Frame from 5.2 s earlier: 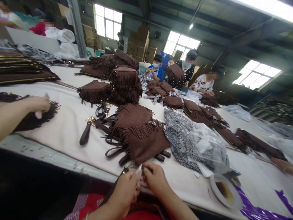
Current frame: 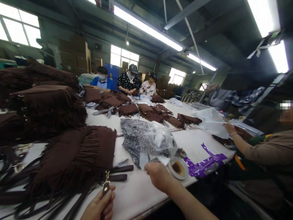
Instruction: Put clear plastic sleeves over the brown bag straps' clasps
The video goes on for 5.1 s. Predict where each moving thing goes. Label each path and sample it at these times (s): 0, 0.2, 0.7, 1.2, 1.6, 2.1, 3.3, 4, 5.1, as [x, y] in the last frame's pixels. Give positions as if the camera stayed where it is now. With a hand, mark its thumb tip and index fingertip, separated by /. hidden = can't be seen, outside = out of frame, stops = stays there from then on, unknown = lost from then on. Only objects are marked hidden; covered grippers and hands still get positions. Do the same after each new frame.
long clear plastic sleeve: [144, 161] [131, 212] [124, 213] [132, 217] outside outside outside outside outside
right hand: [151, 172]/[146, 175] [132, 204]/[125, 213] [120, 181]/[120, 194] [125, 194]/[132, 198] [124, 207]/[126, 215] [123, 214]/outside [123, 216]/outside [118, 209]/[118, 210] [114, 197]/[117, 195]

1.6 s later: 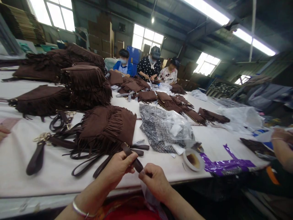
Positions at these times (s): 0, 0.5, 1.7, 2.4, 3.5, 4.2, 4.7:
long clear plastic sleeve: [150, 197] [149, 196] [145, 194] [143, 187] [139, 187] [139, 189] [142, 188]
left hand: [137, 155]/[137, 159] [135, 158]/[135, 158] [133, 159]/[132, 160] [135, 162]/[134, 165] [134, 167]/[137, 172] [128, 148]/[129, 150] [131, 154]/[131, 160]
right hand: [142, 174]/[142, 179] [141, 178]/[143, 184] [140, 179]/[144, 185] [137, 173]/[136, 174] [135, 163]/[136, 163] [135, 175]/[135, 186] [133, 157]/[131, 167]

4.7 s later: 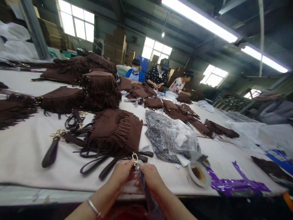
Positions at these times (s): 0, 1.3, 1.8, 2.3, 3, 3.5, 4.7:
long clear plastic sleeve: [147, 194] [140, 160] [136, 164] [133, 168] [128, 185] [143, 188] [133, 182]
left hand: [138, 158]/[137, 164] [137, 157]/[138, 157] unknown
right hand: [140, 161]/[137, 171] [139, 153]/[134, 159] unknown

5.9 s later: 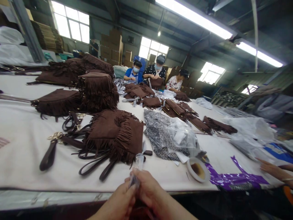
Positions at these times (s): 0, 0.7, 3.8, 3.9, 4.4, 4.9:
brown fringed bag with wrist strap: [128, 138] [131, 141] hidden [133, 144] [130, 144] [129, 144]
long clear plastic sleeve: [136, 176] [128, 186] hidden [137, 171] [128, 181] [129, 179]
left hand: [139, 180]/[138, 190] [133, 195]/[129, 201] unknown
right hand: [136, 165]/[135, 172] [143, 148]/[142, 159] [176, 161]/[176, 169] [158, 169]/[160, 179] [131, 173]/[131, 180] [132, 176]/[131, 181]

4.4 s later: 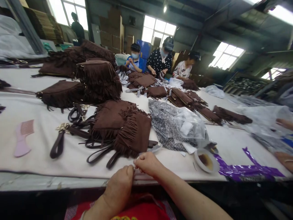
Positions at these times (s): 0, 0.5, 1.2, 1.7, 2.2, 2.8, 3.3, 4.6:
brown fringed bag with wrist strap: [134, 134] [133, 135] [135, 135] [135, 135] [135, 136] [134, 135] [131, 138] [132, 140]
long clear plastic sleeve: [133, 170] [134, 168] [137, 170] [137, 170] [131, 178] [127, 180] [131, 178] hidden
left hand: [127, 175]/[132, 174] [128, 175]/[133, 172] [135, 170]/[136, 177] [136, 168]/[135, 178] [137, 169]/[135, 180] [132, 171]/[131, 178] [134, 171]/[135, 183] unknown
right hand: [135, 163]/[136, 169] [137, 166]/[137, 170] [138, 170]/[139, 176] [140, 171]/[138, 174] [138, 175]/[138, 176] [135, 171]/[133, 174] [127, 167]/[127, 166] [145, 162]/[141, 162]

